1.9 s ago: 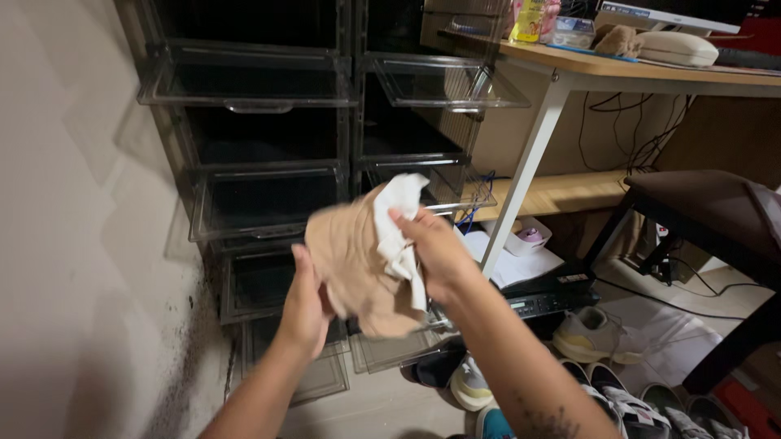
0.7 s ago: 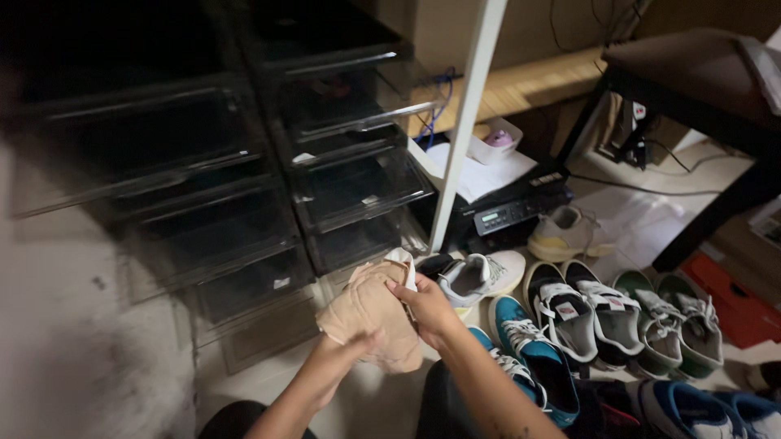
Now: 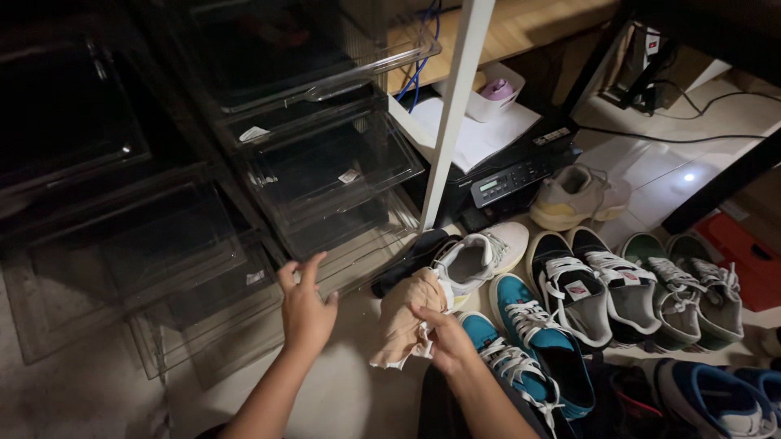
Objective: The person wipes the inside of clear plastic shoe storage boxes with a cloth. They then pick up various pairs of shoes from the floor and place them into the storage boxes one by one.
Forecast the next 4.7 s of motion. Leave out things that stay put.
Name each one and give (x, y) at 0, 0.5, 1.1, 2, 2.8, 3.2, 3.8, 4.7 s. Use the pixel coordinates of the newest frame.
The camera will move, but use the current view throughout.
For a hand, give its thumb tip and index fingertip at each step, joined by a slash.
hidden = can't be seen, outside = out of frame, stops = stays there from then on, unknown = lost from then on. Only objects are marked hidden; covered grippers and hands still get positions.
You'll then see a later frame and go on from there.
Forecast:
beige and white cloth: (411, 317) (406, 315) (383, 257) (329, 244) (324, 240) (346, 230) (354, 213) (318, 241)
clear plastic shoe box door: (354, 254) (353, 249) (335, 208) (335, 204) (333, 211) (320, 210) (333, 199) (329, 194)
left hand: (335, 297)/(322, 256) (314, 270)/(312, 255) (313, 248)/(280, 220) (334, 253)/(321, 212) (333, 249)/(318, 206) (321, 252)/(314, 205) (311, 249)/(299, 204) (313, 245)/(305, 198)
right hand: (419, 308)/(409, 305) (409, 305)/(404, 295) (385, 257)/(378, 251) (315, 252)/(319, 244) (319, 271)/(322, 267) (323, 231)/(327, 226) (338, 226)/(341, 222) (292, 248)/(294, 244)

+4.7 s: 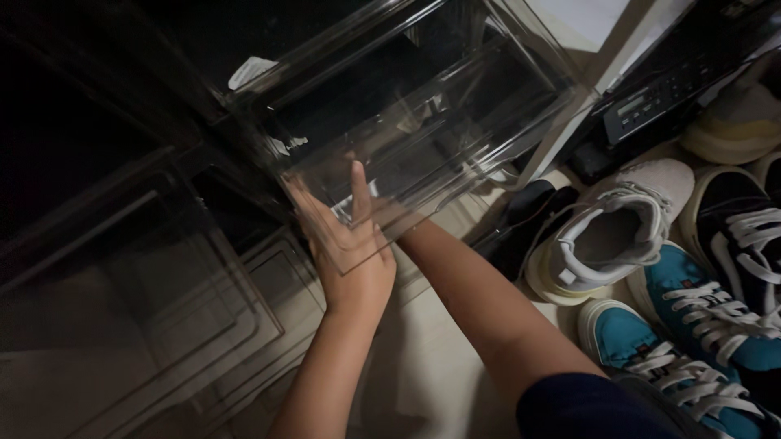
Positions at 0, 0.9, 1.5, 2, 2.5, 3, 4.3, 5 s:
beige and white cloth: (372, 195) (360, 201) (529, 265) (575, 275) (528, 274) (506, 290) (330, 113) (312, 86)
clear plastic shoe box door: (397, 152) (394, 158) (410, 215) (396, 261) stops
clear plastic shoe box door: (409, 122) (409, 122) (409, 122) (409, 122) (409, 122) (365, 97) outside outside
left hand: (374, 221)/(353, 156) (372, 247)/(352, 184) (389, 289)/(360, 225) (366, 310)/(363, 254) (391, 305)/(377, 271) (352, 239)/(274, 169) (239, 176)/(156, 41) (256, 183)/(179, 48)
right hand: (342, 207)/(343, 201) (362, 207)/(358, 204) (552, 203)/(512, 192) (564, 188)/(536, 171) (538, 192)/(517, 175) (507, 183)/(488, 158) (368, 140)/(371, 129) (299, 136)/(294, 134)

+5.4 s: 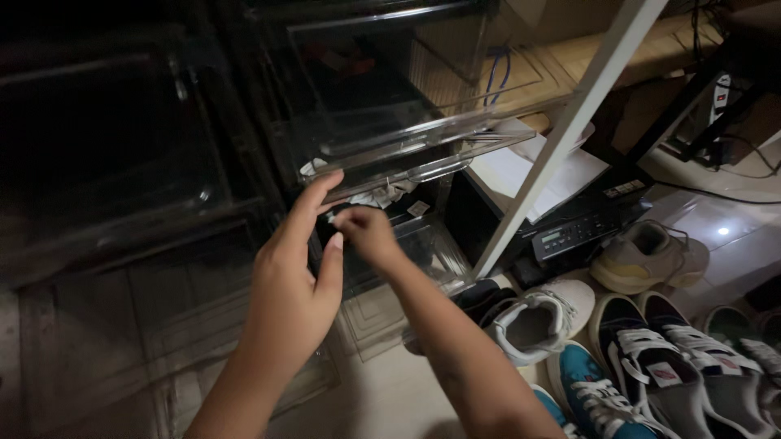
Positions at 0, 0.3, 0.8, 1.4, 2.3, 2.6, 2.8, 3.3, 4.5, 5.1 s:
beige and white cloth: (378, 195) (378, 195) (378, 195) (378, 195) (399, 179) (347, 213) (345, 221) (364, 220) (540, 296) (377, 191)
clear plastic shoe box door: (421, 162) (411, 162) (396, 167) (408, 169) (413, 164) (413, 169) (416, 173) (419, 173) (387, 225) (367, 233)
small white paper scrap: (332, 219) (379, 296) (414, 364) (444, 423) stops
left hand: (342, 240)/(336, 174) (340, 242)/(318, 166) (340, 250)/(316, 177) (341, 245)/(317, 169) (342, 246)/(332, 184) (344, 246)/(333, 185) (344, 251)/(334, 186) (341, 249)/(332, 187) (371, 290)/(346, 256) (370, 318)/(335, 269)
right hand: (335, 223)/(333, 224) (387, 297)/(383, 294) (462, 370)/(472, 371) (404, 236)/(404, 233) (364, 195)/(363, 184) (353, 220)/(357, 210) (332, 245)/(337, 225) (355, 236)/(370, 224) (529, 231)/(518, 231) (395, 157)/(393, 159)

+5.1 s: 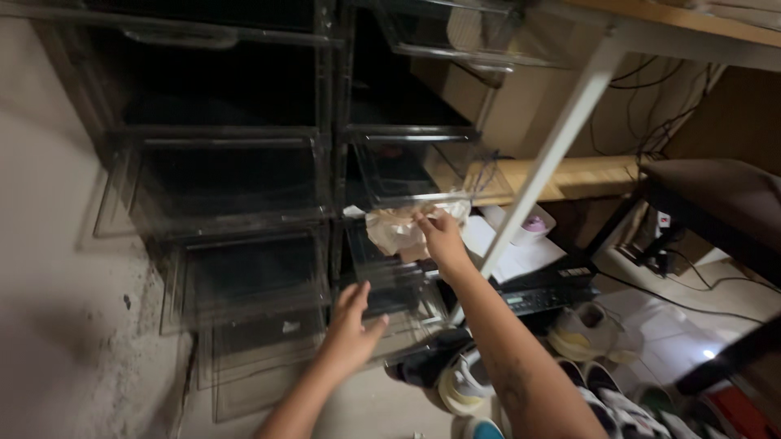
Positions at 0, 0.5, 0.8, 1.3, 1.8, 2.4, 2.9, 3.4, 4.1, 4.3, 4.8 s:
beige and white cloth: (409, 228) (401, 191) (394, 197) (393, 176) (404, 176) (404, 190) (407, 185) (410, 180) (426, 198) (437, 236) (529, 206)
clear plastic shoe box door: (427, 168) (427, 168) (423, 181) (435, 153) (441, 153) (448, 149) (441, 161) (444, 158) (440, 166) (414, 172) (414, 172)
left hand: (385, 320)/(365, 283) (386, 279)/(394, 257) (390, 239)/(376, 220) (390, 189)/(376, 153) (384, 186)/(383, 149) (384, 178)/(383, 135) (391, 192)/(398, 160) (384, 193)/(383, 150) (395, 221)/(374, 165) (393, 236)/(371, 182) (406, 255)/(393, 208)
right hand: (417, 216)/(415, 218) (393, 211)/(395, 204) (394, 214)/(396, 213) (372, 197)/(376, 193) (379, 190)/(383, 184) (392, 202)/(395, 189) (366, 202)/(372, 191) (392, 202)/(397, 193) (417, 211)/(420, 203) (449, 221)/(448, 211) (531, 197)/(517, 181)

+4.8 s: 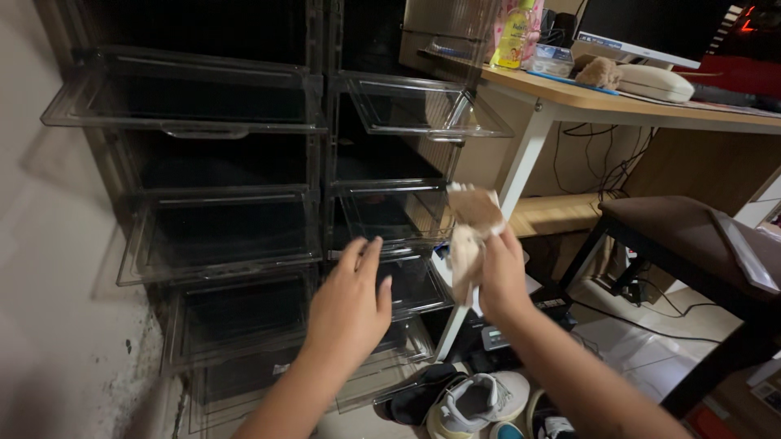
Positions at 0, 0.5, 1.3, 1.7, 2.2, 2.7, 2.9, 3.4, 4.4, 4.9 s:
beige and white cloth: (471, 238) (401, 165) (346, 163) (383, 169) (351, 155) (365, 172) (375, 175) (384, 168) (419, 194) (507, 157)
left hand: (385, 283)/(373, 244) (351, 194)/(350, 167) (348, 223)/(346, 186) (345, 221)/(346, 183) (346, 224)/(347, 181) (349, 230)/(352, 184) (348, 233)/(353, 184) (348, 235)/(355, 187) (363, 251)/(365, 212) (391, 176)/(388, 149)
right hand: (485, 229)/(474, 216) (404, 151)/(403, 139) (344, 172)/(341, 164) (384, 174)/(388, 173) (338, 177)/(338, 173) (345, 161)/(345, 155) (351, 171)/(347, 164) (386, 176)/(398, 176) (428, 223)/(407, 202) (522, 148)/(505, 133)

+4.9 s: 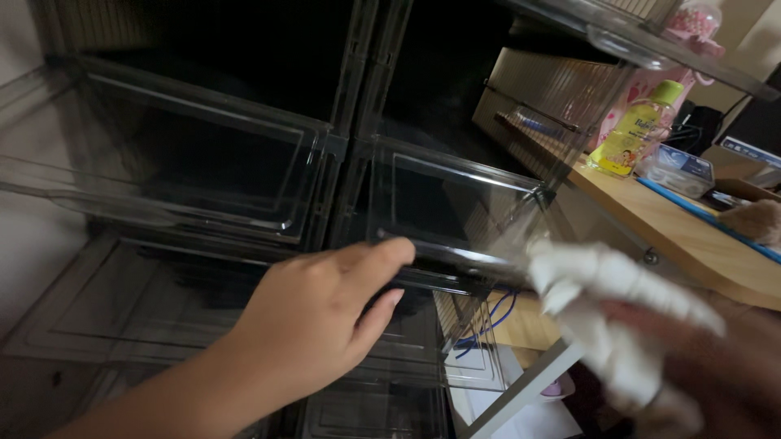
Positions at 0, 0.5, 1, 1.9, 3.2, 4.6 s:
beige and white cloth: (610, 317) (502, 148) (409, 188) (378, 188) (421, 152) (412, 154)
left hand: (396, 295)/(404, 252) (415, 284)/(418, 239) (394, 311)/(384, 312) (442, 347)/(440, 285) (425, 281)/(435, 238) (430, 281)/(435, 245)
right hand: (645, 318)/(620, 274) (495, 137)/(476, 110) (398, 187)/(391, 177) (368, 218)/(353, 195) (411, 164)/(421, 138) (419, 160)/(404, 150)

